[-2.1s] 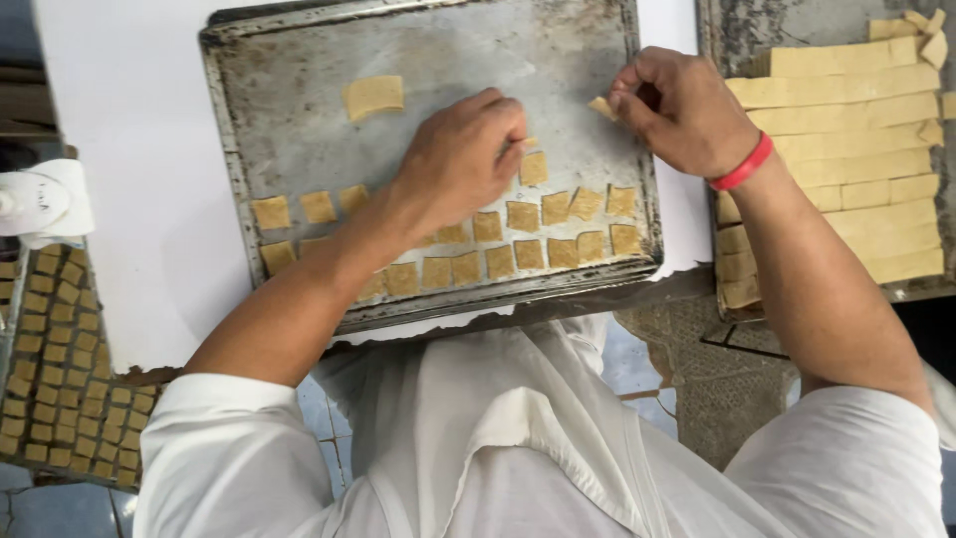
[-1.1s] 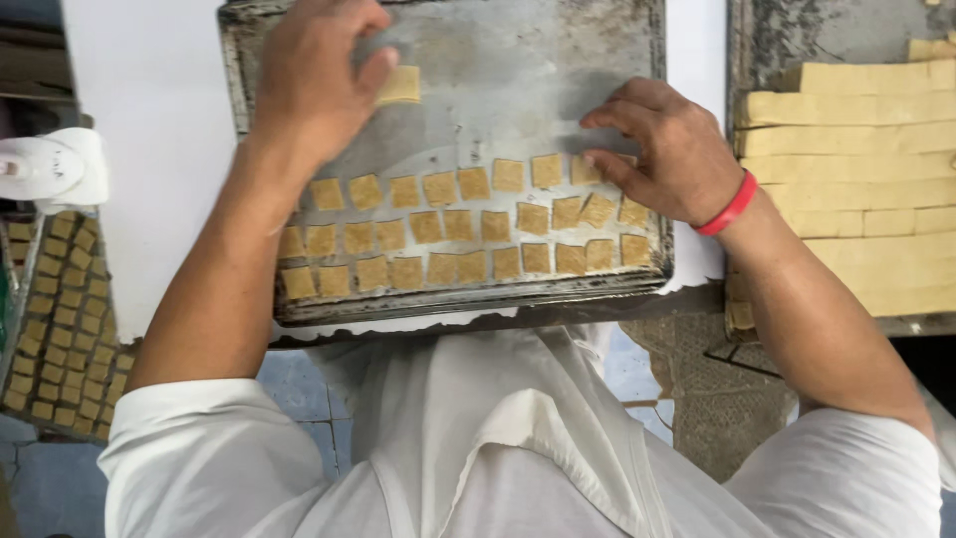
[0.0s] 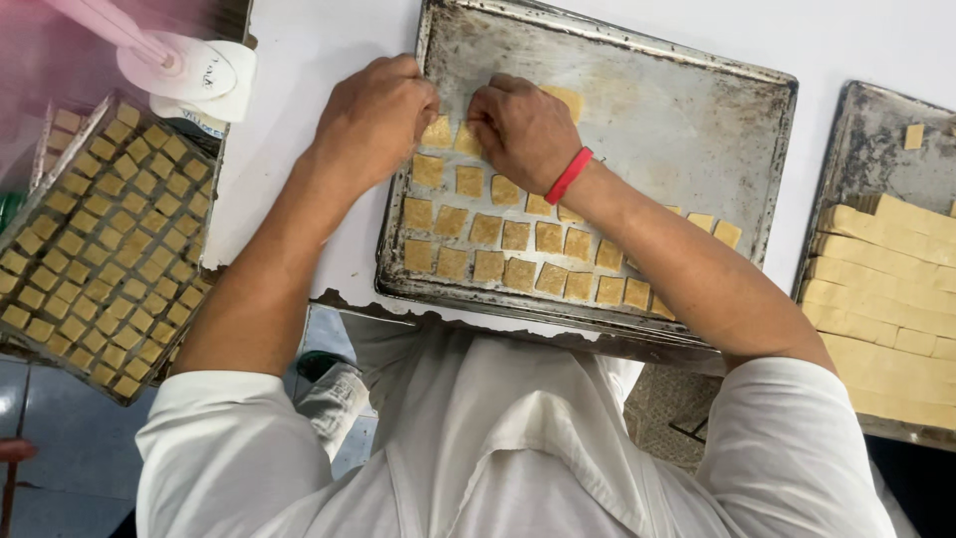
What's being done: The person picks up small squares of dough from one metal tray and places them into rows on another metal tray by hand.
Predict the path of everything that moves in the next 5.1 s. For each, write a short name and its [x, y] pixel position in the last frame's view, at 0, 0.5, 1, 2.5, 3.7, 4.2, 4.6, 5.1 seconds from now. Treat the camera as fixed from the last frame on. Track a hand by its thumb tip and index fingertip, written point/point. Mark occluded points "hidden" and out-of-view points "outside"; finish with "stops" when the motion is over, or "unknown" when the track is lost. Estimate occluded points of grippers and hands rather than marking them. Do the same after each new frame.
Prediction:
small dough square: hidden [539, 98] [500, 147] [489, 146] stops
small dough square: hidden [564, 102] [527, 150] stops
stack of dough squares: hidden hidden hidden [870, 208] [877, 153] [607, 84] [616, 74] [614, 76]
left hand: [426, 110]/[421, 115] [530, 121]/[532, 74] [494, 162]/[498, 128] [367, 46]/[377, 34] [387, 18]/[386, 26] [407, 5]/outside [599, 84]/[595, 64] [559, 122]/[555, 132]
right hand: [478, 124]/[478, 123] [564, 122]/[575, 88] [534, 169]/[543, 142] [904, 200]/[893, 181] [880, 153]/[878, 149] [607, 80]/[605, 63] [636, 91]/[643, 80] [628, 123]/[628, 130]

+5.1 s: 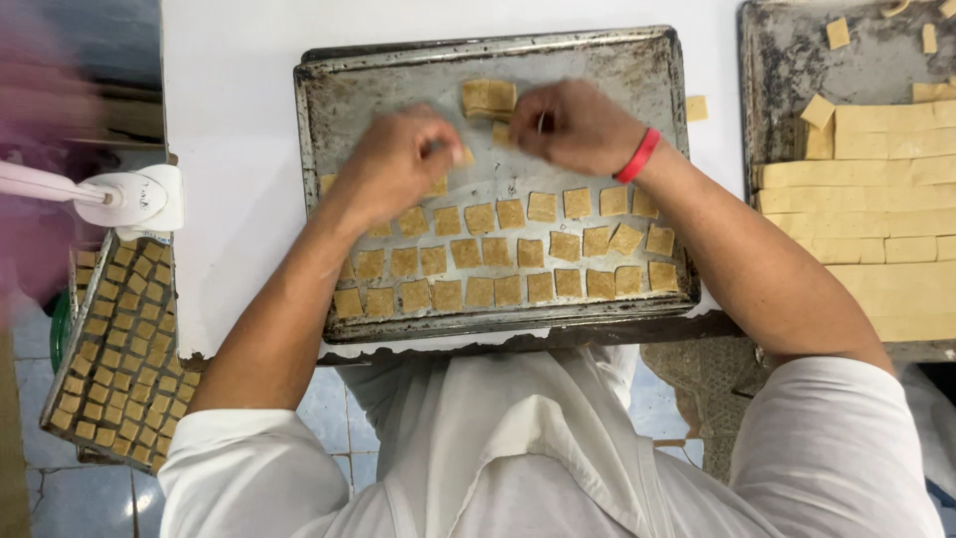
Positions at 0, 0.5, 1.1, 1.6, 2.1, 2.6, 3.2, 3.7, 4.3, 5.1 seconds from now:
small dough square: [463, 155] [460, 185] stops
small dough square: [505, 134] [493, 173] stops
small dough square: hidden hidden [472, 99] [521, 168] stops
small dough square: hidden hidden [515, 91] [549, 171] stops
small dough square: [696, 108] [696, 108] [696, 108] [696, 108] [690, 101] [684, 96] [580, 174] stops
small dough square: hidden hidden hidden hidden hidden hidden hidden [475, 93] [633, 180] [614, 171]
small dough square: hidden hidden hidden hidden hidden hidden hidden [494, 93] [671, 174] [653, 160]
small dough square: hidden hidden hidden hidden hidden hidden hidden hidden [833, 127] [813, 97]
left hand: [453, 158]/[454, 167] [476, 134]/[468, 101] [469, 94]/[466, 99] [509, 192]/[501, 167] [471, 162]/[468, 126] [473, 138]/[469, 106] [466, 125]/[463, 97] [461, 96]/[458, 102] [627, 162]/[620, 166] [440, 125]/[440, 102]
right hand: [520, 139]/[524, 144] [522, 118]/[524, 105] [527, 91]/[532, 100] [555, 184]/[561, 167] [685, 99]/[684, 78] [702, 100]/[705, 103] [594, 133]/[597, 128] [508, 95]/[513, 94] [682, 156]/[677, 154] [825, 94]/[834, 86]

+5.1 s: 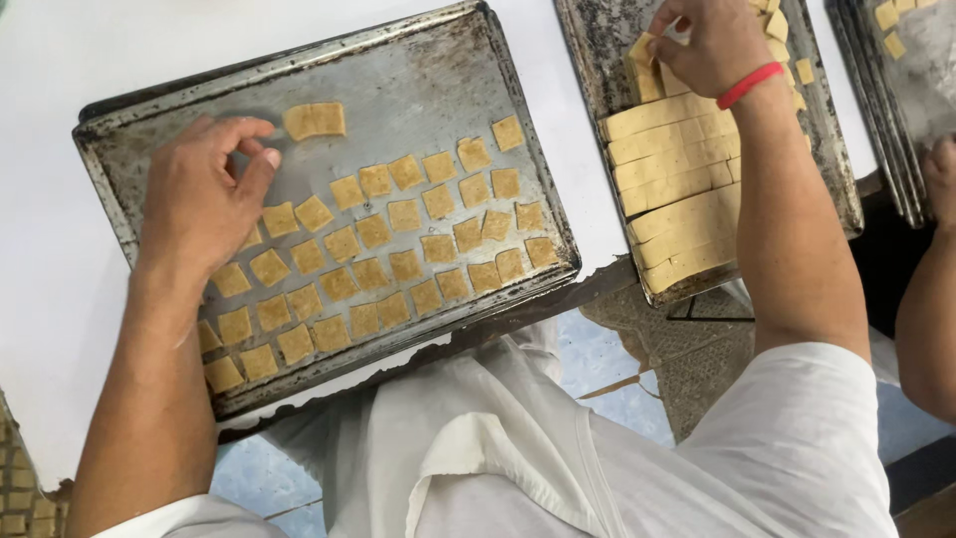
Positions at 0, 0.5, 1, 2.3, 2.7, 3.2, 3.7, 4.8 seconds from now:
small dough square: [644, 49] [450, 87] [491, 110] hidden [515, 91] stops
small dough square: hidden hidden hidden [441, 121] [450, 120] [461, 119] stops
small dough square: hidden hidden hidden [473, 109] hidden hidden hidden [494, 99]
small dough square: hidden hidden hidden hidden hidden [269, 80] [404, 136] [404, 136]
small dough square: hidden hidden hidden hidden hidden [355, 76] [434, 125] [434, 125]
left hand: [271, 158]/[265, 133] [327, 156]/[318, 126] [296, 152]/[283, 126] [429, 130]/[415, 127] [308, 153]/[291, 131] [246, 90]/[255, 107] [317, 121]/[326, 111] [309, 205]/[291, 188]
right hand: [656, 44]/[661, 35] [465, 77]/[469, 78] [470, 98]/[470, 94] [468, 115]/[473, 115] [363, 143]/[360, 120] [356, 67]/[363, 80] [404, 100]/[404, 95] [357, 186]/[347, 159]

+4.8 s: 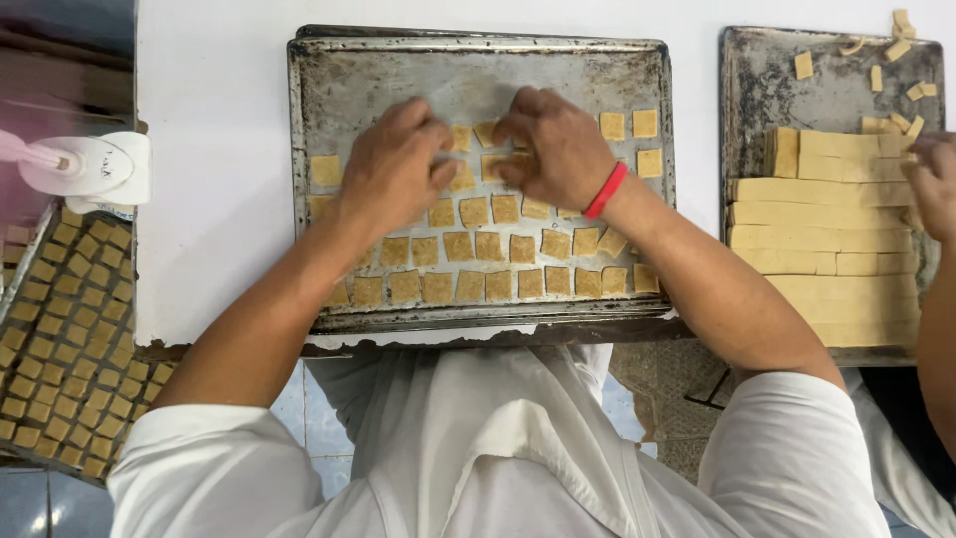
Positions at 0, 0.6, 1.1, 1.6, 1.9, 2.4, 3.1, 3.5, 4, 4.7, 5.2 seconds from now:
stack of dough squares: [784, 152] [784, 152] [784, 152] [800, 151] [799, 154] [808, 154] [443, 88] [467, 99] [430, 106] [390, 132] [414, 117]
left hand: [450, 176]/[440, 157] [329, 115]/[328, 105] [300, 119]/[301, 109] [300, 128]/[300, 120] [297, 128]/[296, 119] [305, 119]/[304, 108] [415, 88]/[417, 100] [409, 135]/[404, 144] [402, 111]/[398, 120] [363, 126]/[358, 129] [370, 122]/[362, 115]
right hand: [500, 171]/[501, 145] [705, 125]/[710, 110] [841, 137]/[826, 129] [804, 163]/[793, 136] [803, 173]/[792, 149] [806, 163]/[793, 147] [470, 93]/[458, 76] [478, 94]/[470, 80] [429, 102]/[418, 86] [411, 117]/[409, 118] [412, 123]/[399, 102]

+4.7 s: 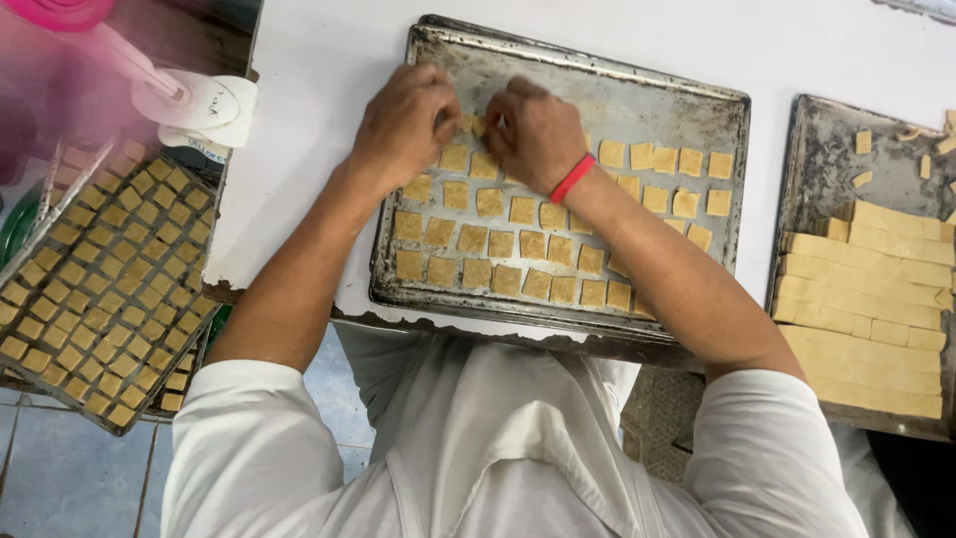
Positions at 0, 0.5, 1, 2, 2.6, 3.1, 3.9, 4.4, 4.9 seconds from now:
stack of dough squares: [481, 126] [505, 116] [476, 94] [467, 83] [436, 91] stops
left hand: [450, 114]/[446, 115] [459, 112]/[452, 103] [471, 98]/[467, 108] [429, 129]/[423, 98] [396, 107]/[392, 96] [414, 115]/[402, 96] [429, 104]/[423, 90] [428, 142]/[429, 123] [464, 148]/[465, 134]
right hand: [500, 116]/[498, 116] [499, 122]/[491, 99] [481, 98]/[489, 82] [485, 84]/[487, 85] [459, 137]/[469, 111] [468, 157]/[468, 132] [421, 253]/[403, 228] [424, 251]/[404, 227] [608, 272]/[605, 239]

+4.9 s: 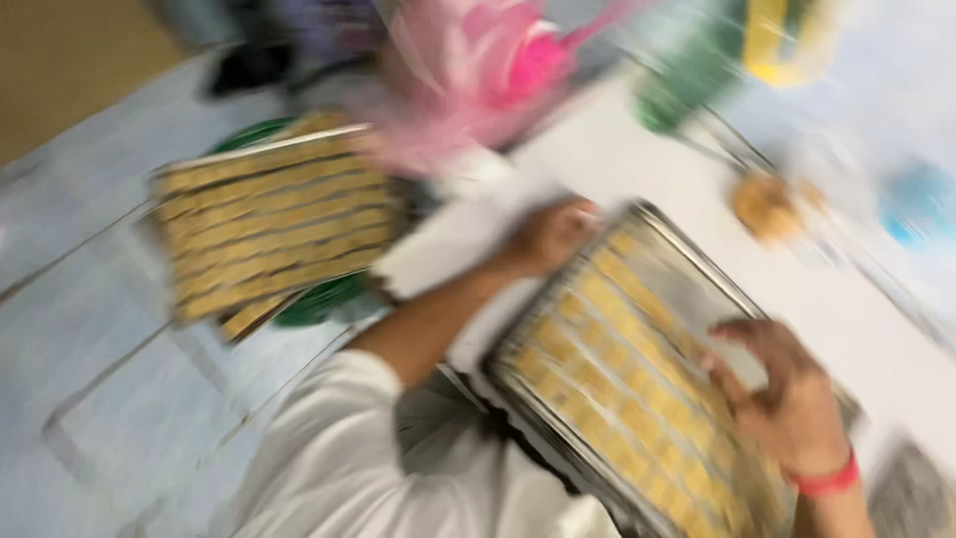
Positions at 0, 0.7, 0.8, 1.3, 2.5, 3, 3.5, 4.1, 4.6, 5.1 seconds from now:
stack of dough squares: hidden [938, 408] [938, 408] [913, 393] [674, 185] [659, 175] [663, 189] [672, 186] [680, 217] [677, 218]
left hand: [596, 226]/[596, 216] [504, 179]/[508, 169] [503, 177]/[508, 166] [527, 161]/[527, 153] [606, 155]/[600, 152] [634, 167]/[629, 176] [628, 162]/[624, 170] [643, 188]/[631, 188] [623, 204]/[618, 200] [623, 205]/[633, 181]
right hand: [715, 363]/[723, 334] outside [940, 409]/[948, 415] [895, 387]/[919, 400] [673, 185]/[668, 171] [677, 174]/[660, 167] [663, 188]/[657, 190] [668, 189]/[664, 192] [673, 216]/[678, 221] [668, 217]/[675, 214]

